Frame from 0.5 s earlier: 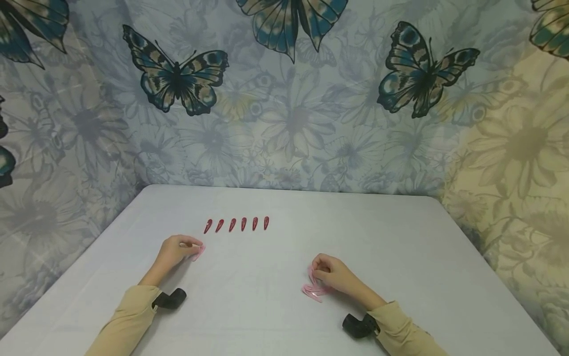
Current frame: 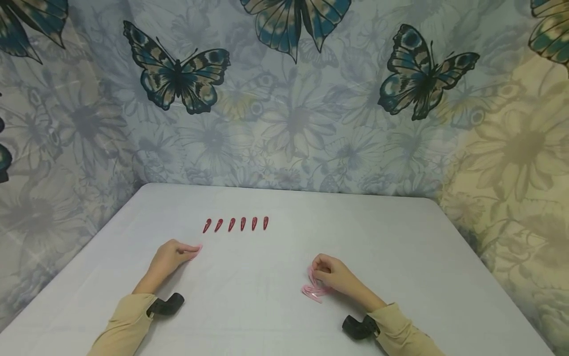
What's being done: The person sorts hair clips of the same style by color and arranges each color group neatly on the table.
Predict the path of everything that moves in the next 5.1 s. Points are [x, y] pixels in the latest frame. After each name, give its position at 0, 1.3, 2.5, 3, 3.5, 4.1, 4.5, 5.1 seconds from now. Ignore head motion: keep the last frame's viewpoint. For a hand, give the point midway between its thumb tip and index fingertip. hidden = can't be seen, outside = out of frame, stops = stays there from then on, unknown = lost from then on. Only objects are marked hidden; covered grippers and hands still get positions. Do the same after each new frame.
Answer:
pink hair clip: [312, 275] [292, 266] [262, 246] [247, 244] [230, 245] [214, 248] [211, 251] [206, 252]
right hand: [321, 273] [297, 261] [270, 240] [255, 237] [237, 239] [223, 246] [219, 250] [214, 253]

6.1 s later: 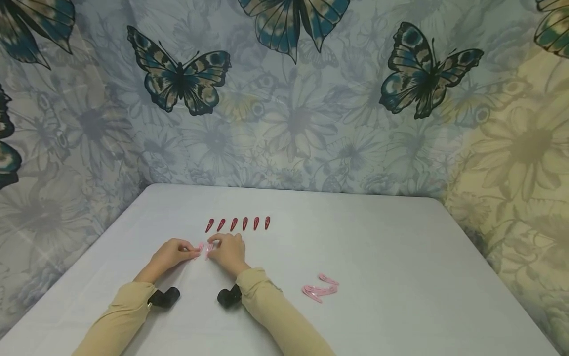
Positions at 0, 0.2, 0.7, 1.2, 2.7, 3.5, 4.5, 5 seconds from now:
pink hair clip: [328, 280] [328, 280] [328, 280] [328, 280] [328, 280] [328, 280] [329, 272] [326, 264]
right hand: [215, 250] [215, 248] [224, 240] [247, 234] [329, 265] [333, 280] [333, 271] [332, 261]

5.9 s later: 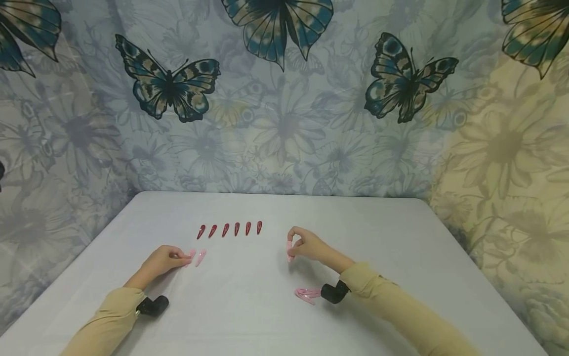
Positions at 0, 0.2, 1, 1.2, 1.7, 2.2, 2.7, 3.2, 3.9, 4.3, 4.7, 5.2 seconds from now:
pink hair clip: [290, 251] [280, 248] [250, 251] [244, 251] [223, 253] [215, 256] stops
right hand: [296, 249] [286, 246] [256, 247] [250, 248] [230, 252] [224, 254] [223, 254] [222, 255] [225, 255] [237, 250] [257, 243] [284, 252]

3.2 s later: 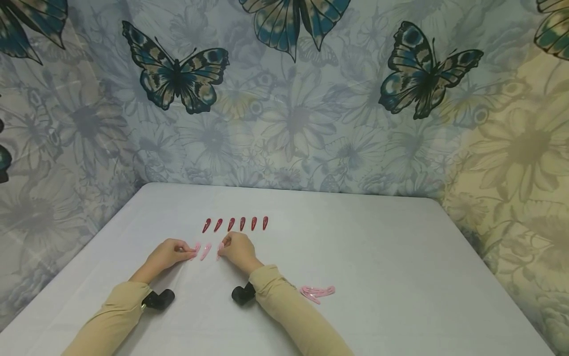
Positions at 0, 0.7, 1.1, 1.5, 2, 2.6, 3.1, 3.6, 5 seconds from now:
pink hair clip: [313, 291] [313, 291] [313, 291] [313, 291] [313, 291] [313, 291] [313, 291] [311, 288] [297, 263]
right hand: [228, 251] [231, 251] [244, 246] [264, 240] [291, 250] [313, 272] [316, 287] [315, 286] [306, 257]

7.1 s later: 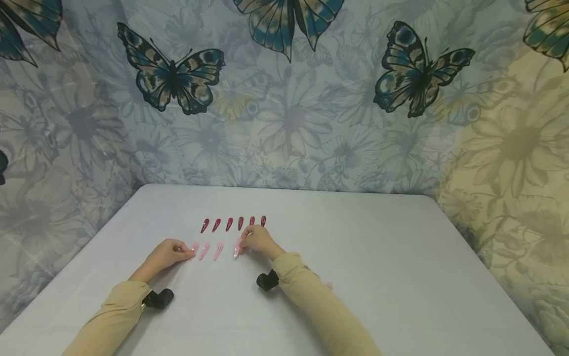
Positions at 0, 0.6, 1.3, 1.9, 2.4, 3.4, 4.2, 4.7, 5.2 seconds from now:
right hand: [248, 245] [244, 246] [245, 247] [246, 249] [251, 248] [280, 252] [308, 276] [313, 287] [307, 287]

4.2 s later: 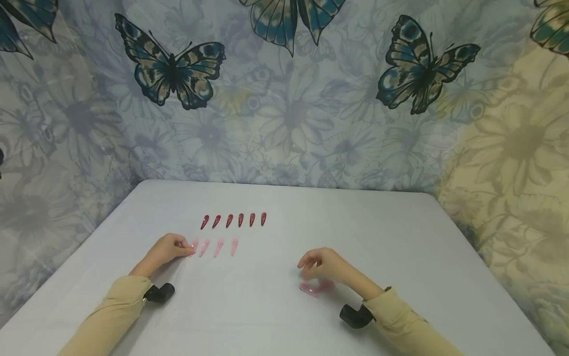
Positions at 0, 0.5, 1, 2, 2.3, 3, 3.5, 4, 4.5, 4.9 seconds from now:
pink hair clip: [309, 290] [309, 290] [304, 288] [301, 272] [300, 267] [283, 257] [272, 248] [257, 245] [249, 244] [248, 245]
right hand: [309, 274] [314, 285] [308, 285] [306, 268] [306, 266] [290, 254] [278, 245] [264, 242] [258, 242] [257, 244]

